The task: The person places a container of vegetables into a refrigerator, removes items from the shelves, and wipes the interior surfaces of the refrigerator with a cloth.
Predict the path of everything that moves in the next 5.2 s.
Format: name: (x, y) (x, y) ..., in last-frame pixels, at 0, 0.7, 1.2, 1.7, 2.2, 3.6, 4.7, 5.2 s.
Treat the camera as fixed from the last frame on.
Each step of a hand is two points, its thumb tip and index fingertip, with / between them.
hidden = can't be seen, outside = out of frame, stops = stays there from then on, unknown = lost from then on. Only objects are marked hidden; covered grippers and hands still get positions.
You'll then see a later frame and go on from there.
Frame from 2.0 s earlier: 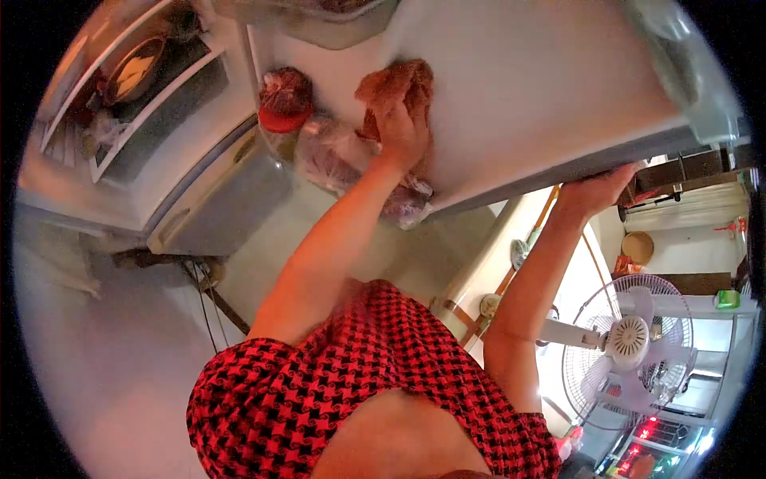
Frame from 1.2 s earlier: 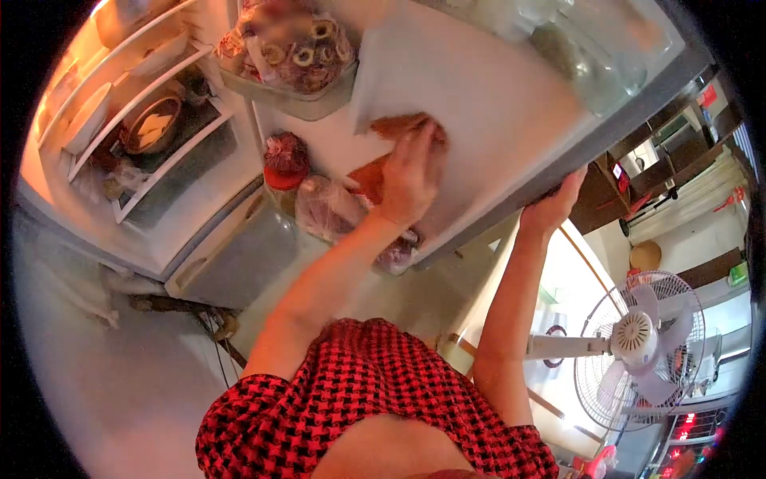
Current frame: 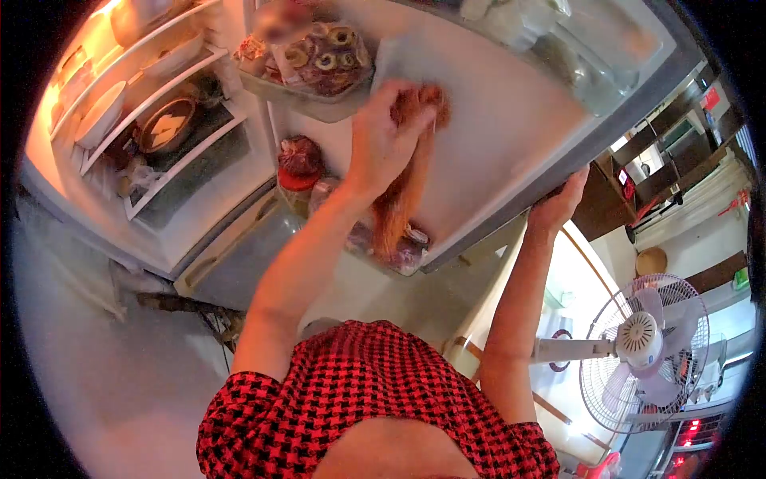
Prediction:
orange cleaning cloth: (409, 162) (415, 195) (409, 174) (405, 192) (402, 208) (484, 185) (408, 164) (424, 215)
refrigerator door: (473, 120) (457, 122) (451, 123) (452, 124) (447, 110) (425, 133) (446, 93) (453, 114)
left hand: (431, 108)/(421, 94) (417, 165)/(410, 157) (420, 158)/(421, 146) (416, 162)/(418, 152) (422, 174)/(425, 162) (530, 195)/(531, 175) (413, 148)/(413, 130) (432, 186)/(426, 172)
right hand: (584, 166)/(576, 140) (584, 168)/(576, 144) (585, 172)/(578, 146) (584, 170)/(577, 146) (583, 167)/(574, 142) (578, 172)/(571, 151) (578, 168)/(572, 143) (536, 213)/(544, 201)

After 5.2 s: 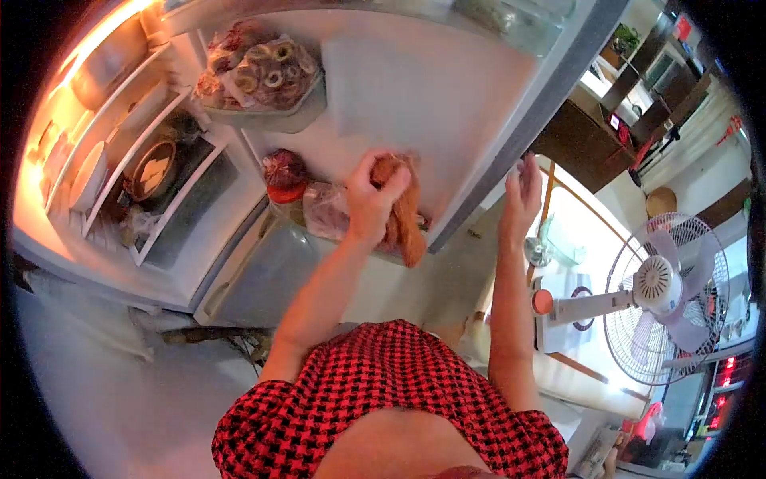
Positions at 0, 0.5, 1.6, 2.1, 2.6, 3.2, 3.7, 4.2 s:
orange cleaning cloth: (402, 201) (450, 265) (496, 182) (478, 206) (292, 168) (290, 156) (360, 283) (475, 383)
clear green door bin: (266, 115) (266, 115) (266, 115) (282, 112) (286, 111) (269, 108) (260, 225) (431, 297)
bag of ring-shaped food: (275, 72) (275, 72) (275, 72) (275, 72) (280, 70) (260, 67) (286, 224) (454, 330)
red-printed bag of food balls: (225, 62) (225, 62) (225, 62) (225, 62) (224, 65) (202, 64) (224, 165) (456, 243)
refrigerator door: (401, 90) (401, 90) (408, 81) (383, 110) stops
left hand: (403, 171)/(396, 159) (451, 246)/(451, 235) (247, 128)/(225, 123) (229, 96)/(246, 92) (237, 99)/(241, 96) (216, 100)/(221, 93) (234, 227)/(238, 189) (408, 289)/(425, 256)
right hand: (520, 175)/(527, 161) (449, 263)/(457, 240) (515, 165)/(538, 152) (496, 202)/(495, 179) (294, 125)/(300, 113) (289, 108)/(297, 99) (363, 257)/(367, 245) (469, 370)/(495, 333)

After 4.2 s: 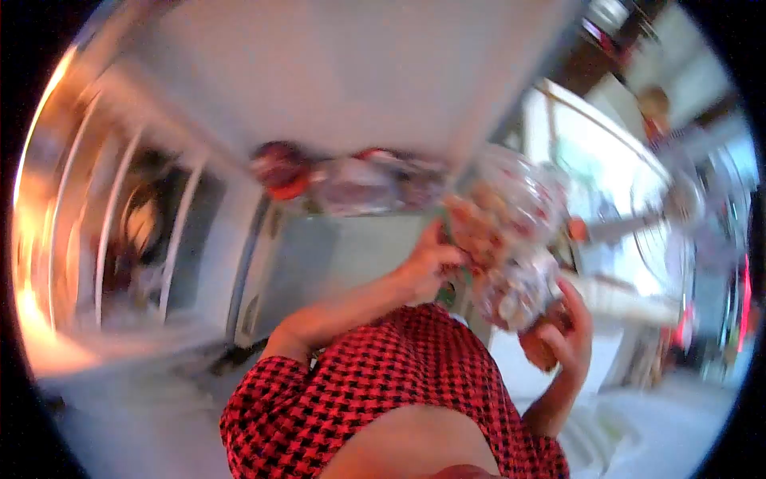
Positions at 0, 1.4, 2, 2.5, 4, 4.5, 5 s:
orange cleaning cloth: (545, 339) (602, 202) (606, 190) (603, 201) (509, 224) (218, 187) (194, 110)
clear green door bin: (485, 263) (554, 188) (547, 166) (536, 127) (555, 132) stops
bag of ring-shaped food: (515, 291) (610, 179) (593, 198) (593, 198) hidden hidden hidden
red-printed bag of food balls: (505, 206) (561, 159) (595, 157) (599, 174) (600, 192) stops
refrigerator door: (359, 72) (359, 72) (359, 72) (359, 72) (359, 72) (359, 72) (369, 15)
left hand: (458, 260)/(463, 217) (537, 174)/(535, 154) (534, 160)/(529, 143) (523, 124)/(519, 121) (508, 226)/(493, 202) (180, 190)/(175, 155) (182, 99)/(174, 85)
right hand: (537, 328)/(553, 284) (590, 169)/(598, 146) (609, 162)/(609, 163) (607, 182)/(607, 184) (538, 202)/(529, 182) (612, 83)/(618, 70) (558, 44)/(582, 36)

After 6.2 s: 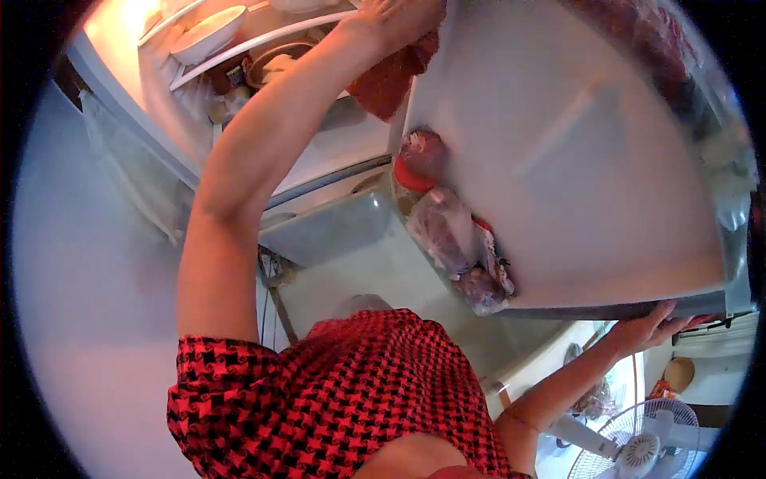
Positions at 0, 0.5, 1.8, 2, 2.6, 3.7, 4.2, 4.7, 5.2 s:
orange cleaning cloth: (395, 66) (448, 74) (463, 92) (484, 133) (537, 116) (594, 127) (591, 141) (517, 276) (479, 262)
refrigerator door: (580, 144) (589, 140) (579, 158) (580, 164) (609, 155) (601, 178) (598, 166) (595, 160) (595, 160)
left hand: outside (482, 4)/outside (483, 21)/(478, 3) (476, 50)/(476, 37) (535, 82)/(526, 63) (594, 141)/(609, 129) (570, 170)/(590, 154) (544, 246)/(550, 212) (447, 231)/(447, 212)
right hand: (673, 297)/(689, 311) (675, 300)/(693, 306) (679, 269)/(692, 284) (678, 270)/(693, 284) (677, 286)/(695, 284) (674, 286)/(695, 282) (673, 289)/(695, 286) (538, 294)/(562, 270) (529, 265)/(524, 257)

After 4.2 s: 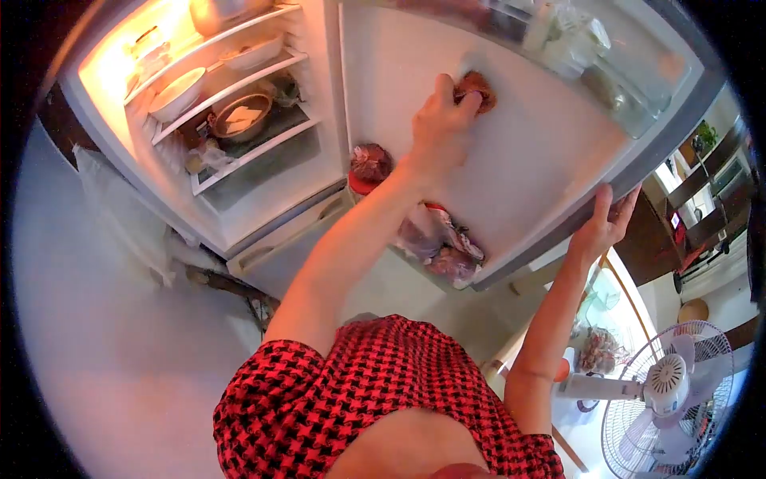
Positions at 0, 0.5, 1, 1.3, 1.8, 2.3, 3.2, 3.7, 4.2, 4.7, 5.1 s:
orange cleaning cloth: (473, 96) (442, 218) (412, 220) (412, 211) (447, 240) (480, 160) (499, 168) (507, 180) (491, 138) (545, 98) (486, 118)
refrigerator door: (503, 120) (485, 110) (485, 110) (485, 110) (485, 110) (497, 115) (496, 118) (494, 115) (499, 135) (501, 132) (504, 125)
left hand: (465, 125)/(475, 106) (451, 182)/(452, 159) (378, 201)/(375, 187) (412, 227)/(421, 190) (429, 241)/(440, 226) (479, 184)/(489, 158) (506, 187)/(511, 160) (513, 198)/(515, 159) (503, 175)/(503, 157) (548, 99)/(548, 89) (485, 127)/(484, 107)
right hand: (606, 185)/(634, 179) (468, 229)/(485, 204) (456, 212)/(453, 209) (400, 245)/(414, 212) (491, 227)/(493, 224) (601, 191)/(610, 180) (601, 188)/(607, 174) (601, 189)/(607, 176) stops

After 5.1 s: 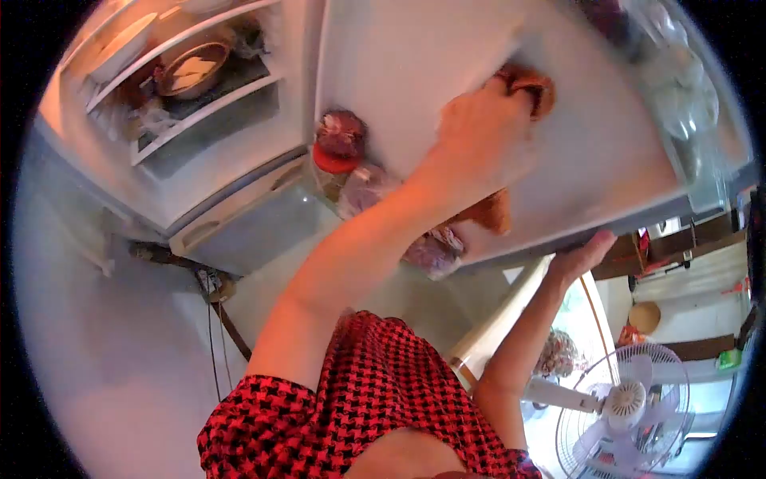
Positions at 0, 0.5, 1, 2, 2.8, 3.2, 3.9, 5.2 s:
orange cleaning cloth: (515, 120) (390, 42) (361, 80) (503, 204) (399, 147) (402, 161) (342, 88) (413, 182)
refrigerator door: (515, 120) (505, 100) (504, 115) (495, 122) (508, 104) (509, 98) stops
left hand: (512, 130)/(515, 104) (403, 42)/(396, 15) (386, 37)/(380, 28) (523, 223)/(528, 212) (390, 113)/(372, 96) (398, 132)/(383, 109) (339, 153)/(334, 129) (407, 206)/(404, 152)
right hand: (609, 232)/(614, 213) (611, 229)/(608, 218) (608, 230)/(610, 214) (610, 232)/(609, 215) (610, 233)/(608, 218) (507, 236)/(540, 213) (344, 91)/(347, 71) (445, 157)/(434, 146)

